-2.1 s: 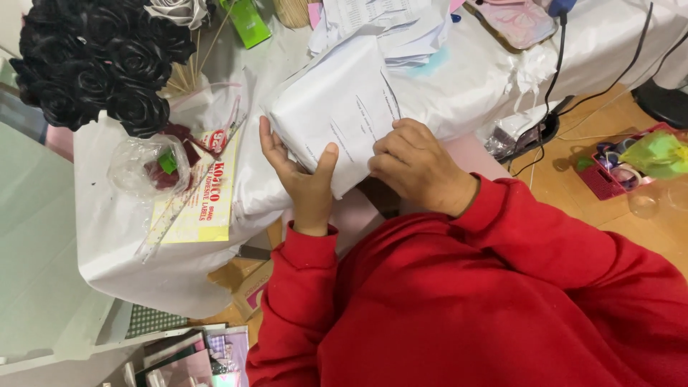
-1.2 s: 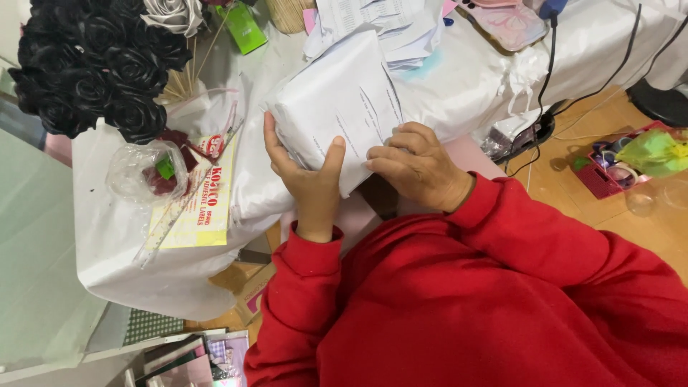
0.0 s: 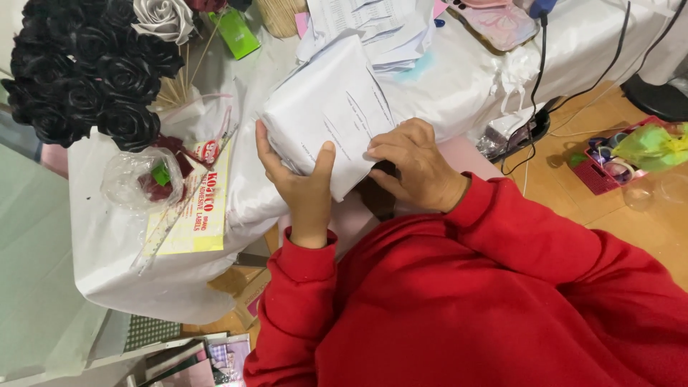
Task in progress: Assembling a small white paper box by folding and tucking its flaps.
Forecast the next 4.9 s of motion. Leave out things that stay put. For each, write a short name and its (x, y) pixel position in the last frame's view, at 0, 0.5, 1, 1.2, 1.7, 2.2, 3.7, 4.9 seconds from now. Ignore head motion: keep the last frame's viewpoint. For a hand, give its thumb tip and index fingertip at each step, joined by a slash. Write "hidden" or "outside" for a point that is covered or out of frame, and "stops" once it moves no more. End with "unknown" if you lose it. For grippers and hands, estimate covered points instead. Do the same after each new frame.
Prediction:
small white paper box: (327, 114) (315, 104) (324, 102) stops
left hand: (333, 144)/(255, 121) (331, 150)/(245, 137) (355, 152)/(259, 136) (353, 150)/(259, 128) (353, 152)/(264, 128) (354, 152)/(265, 130) (354, 152)/(268, 131) (357, 145)/(272, 128)
right hand: (369, 168)/(371, 152) (367, 167)/(371, 132) (367, 182)/(363, 155) (368, 187)/(362, 164) (371, 188)/(359, 166) (370, 187)/(358, 166) (367, 188)/(362, 166) (366, 142)/(373, 147)

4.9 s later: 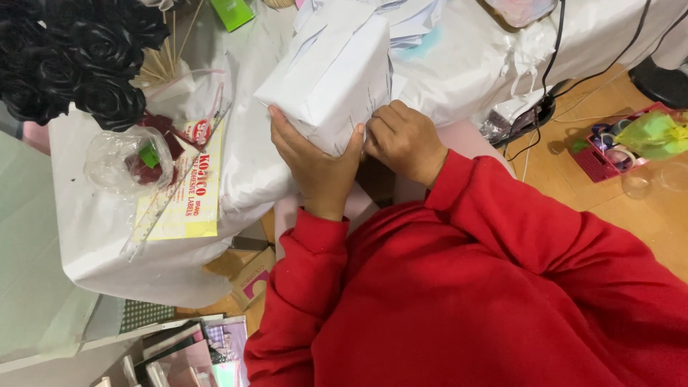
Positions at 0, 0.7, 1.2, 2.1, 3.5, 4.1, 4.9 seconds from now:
small white paper box: (327, 81) (324, 82) (322, 77) (313, 81) (315, 92) (309, 87) (312, 84)
left hand: (360, 128)/(269, 109) (359, 126)/(267, 107) (359, 125)/(264, 105) (347, 118)/(232, 109) (325, 132)/(256, 138) (359, 109)/(351, 97) (351, 97)/(360, 104)
right hand: (369, 125)/(376, 130) (372, 130)/(375, 126) (373, 133)/(376, 136) (386, 147)/(387, 144) (395, 111)/(402, 66) (369, 97)/(366, 96) (372, 106)/(370, 106)

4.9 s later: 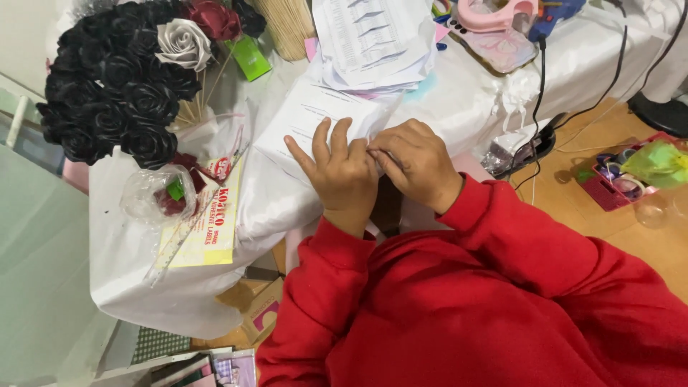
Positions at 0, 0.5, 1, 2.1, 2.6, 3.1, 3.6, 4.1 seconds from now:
left hand: (354, 139)/(363, 145) (363, 146)/(363, 153) (370, 144)/(364, 157) (379, 166)/(356, 145) (357, 167)/(346, 152) (349, 183)/(335, 159) (366, 182)/(349, 158) (347, 183)/(328, 161)
right hand: (372, 147)/(370, 147) (376, 151)/(375, 152) (377, 155)/(374, 154) (543, 87)/(545, 89) (519, 96)/(531, 93) (524, 83)/(531, 85) (422, 145)/(426, 139) (383, 173)/(376, 155)

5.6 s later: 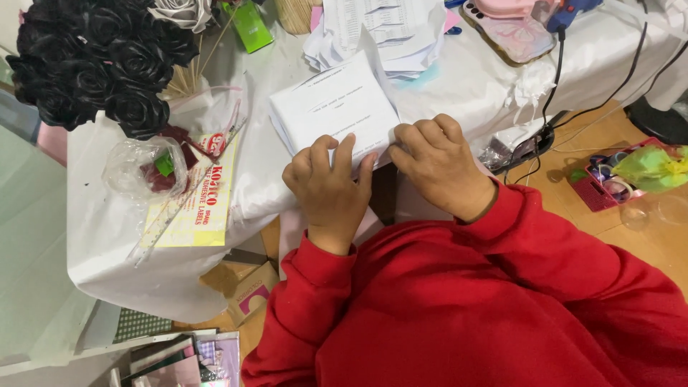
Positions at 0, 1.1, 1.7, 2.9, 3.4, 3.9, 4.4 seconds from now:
left hand: (372, 153)/(350, 139) (376, 154)/(352, 143) (375, 152)/(351, 143) (374, 152)/(351, 143) (383, 169)/(373, 152) (387, 166)/(378, 171) (403, 184)/(395, 168)
right hand: (400, 140)/(397, 153) (389, 145)/(402, 156) (384, 149)/(398, 156) (389, 160)/(400, 165) (399, 160)/(404, 157) (402, 157)/(391, 144) (391, 168)/(392, 162)

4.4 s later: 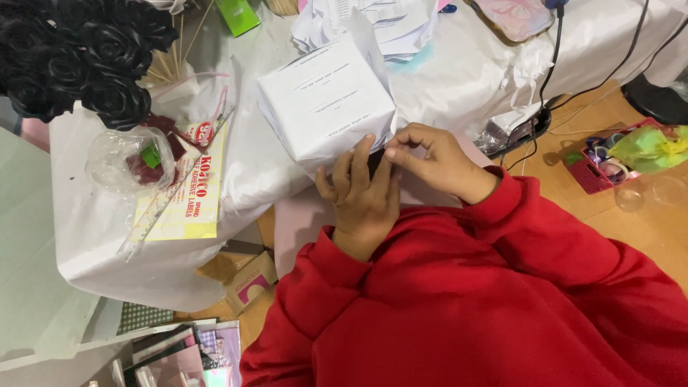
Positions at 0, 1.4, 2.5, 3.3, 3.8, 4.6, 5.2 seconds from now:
left hand: (397, 171)/(389, 154) (379, 135)/(378, 143) (381, 133)/(371, 145) (386, 138)/(380, 140) (397, 143)/(381, 141) (387, 136)/(377, 143) (392, 140)/(377, 140)
right hand: (385, 154)/(386, 149) (391, 150)/(403, 152) (393, 148)/(399, 150) (403, 143)/(392, 140) (407, 147)/(391, 139) (408, 143)/(391, 140) (406, 140)/(390, 129)

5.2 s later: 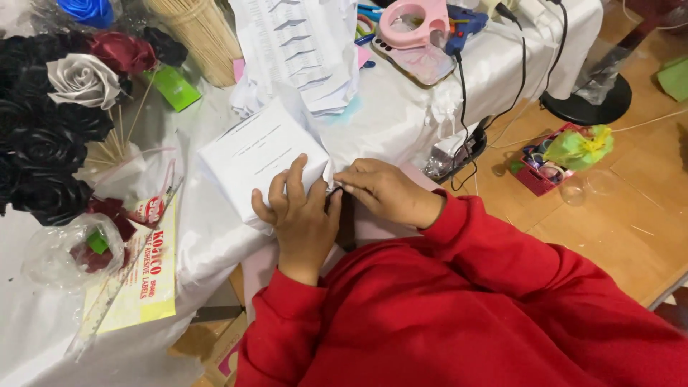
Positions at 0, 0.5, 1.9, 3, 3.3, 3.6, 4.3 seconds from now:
left hand: (335, 188)/(320, 191) (321, 179)/(322, 193) (332, 182)/(321, 191) (327, 192)/(320, 191) (317, 192)/(312, 196) (314, 189)/(309, 198) (311, 186)/(306, 197)
right hand: (348, 186)/(332, 178) (350, 191)/(331, 180) (358, 181)/(343, 160) (462, 93)/(452, 78) (385, 154)/(378, 145) (340, 194)/(333, 178) (331, 195)/(330, 182)

